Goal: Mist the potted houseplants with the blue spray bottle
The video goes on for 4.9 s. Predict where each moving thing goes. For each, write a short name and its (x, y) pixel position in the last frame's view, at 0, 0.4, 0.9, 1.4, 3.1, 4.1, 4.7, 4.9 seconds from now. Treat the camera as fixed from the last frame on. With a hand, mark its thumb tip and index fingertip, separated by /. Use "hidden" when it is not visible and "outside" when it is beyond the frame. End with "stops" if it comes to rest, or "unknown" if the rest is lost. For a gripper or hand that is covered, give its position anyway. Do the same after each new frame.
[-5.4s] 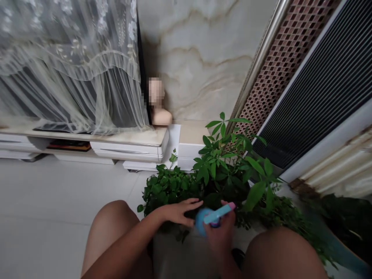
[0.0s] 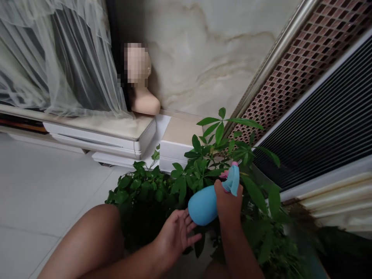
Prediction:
blue spray bottle: (209, 202) (210, 202) (213, 212) (213, 229) outside outside outside outside
left hand: (186, 213)/(196, 208) (185, 213)/(196, 205) (186, 222)/(198, 213) (175, 225)/(188, 223) (253, 191)/(250, 194) (269, 224)/(247, 218) (279, 236)/(262, 229) (282, 245)/(266, 232)
right hand: (218, 180)/(222, 176) (219, 181)/(224, 177) (226, 190)/(232, 185) (240, 207)/(247, 198) unknown

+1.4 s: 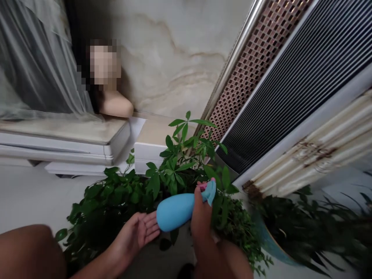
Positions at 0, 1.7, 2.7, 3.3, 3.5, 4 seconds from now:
blue spray bottle: (181, 209) outside (224, 259) (222, 249) stops
left hand: (150, 215)/(163, 212) (212, 175)/(210, 177) (216, 192)/(204, 194) (222, 199)/(215, 199) (225, 205)/(217, 201) (222, 204)/(216, 204)
right hand: (200, 187)/(208, 181) outside/(283, 236) (222, 224)/(216, 206) (218, 214)/(211, 201) (218, 214)/(211, 203) (216, 212)/(211, 204)

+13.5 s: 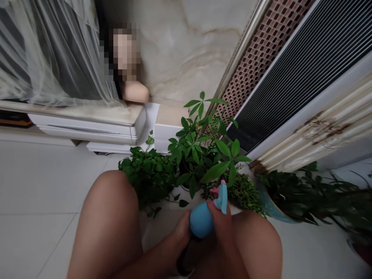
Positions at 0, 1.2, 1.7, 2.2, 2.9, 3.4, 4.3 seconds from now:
blue spray bottle: (205, 217) hidden hidden hidden (196, 216) (197, 212) (197, 216)
left hand: (194, 207)/(199, 209) (229, 168)/(229, 169) (232, 182)/(234, 173) (224, 187)/(224, 171) (209, 183)/(209, 179) (205, 175)/(206, 173) (206, 175)/(207, 173)

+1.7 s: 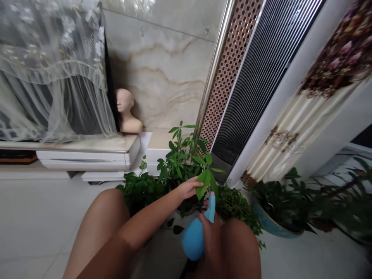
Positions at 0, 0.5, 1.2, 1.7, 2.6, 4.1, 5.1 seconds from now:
left hand: (204, 186)/(207, 179) (197, 190)/(198, 178) (189, 191)/(190, 189) (186, 185)/(189, 184) (186, 184)/(189, 184) (180, 188)/(186, 181) (177, 190)/(182, 184)

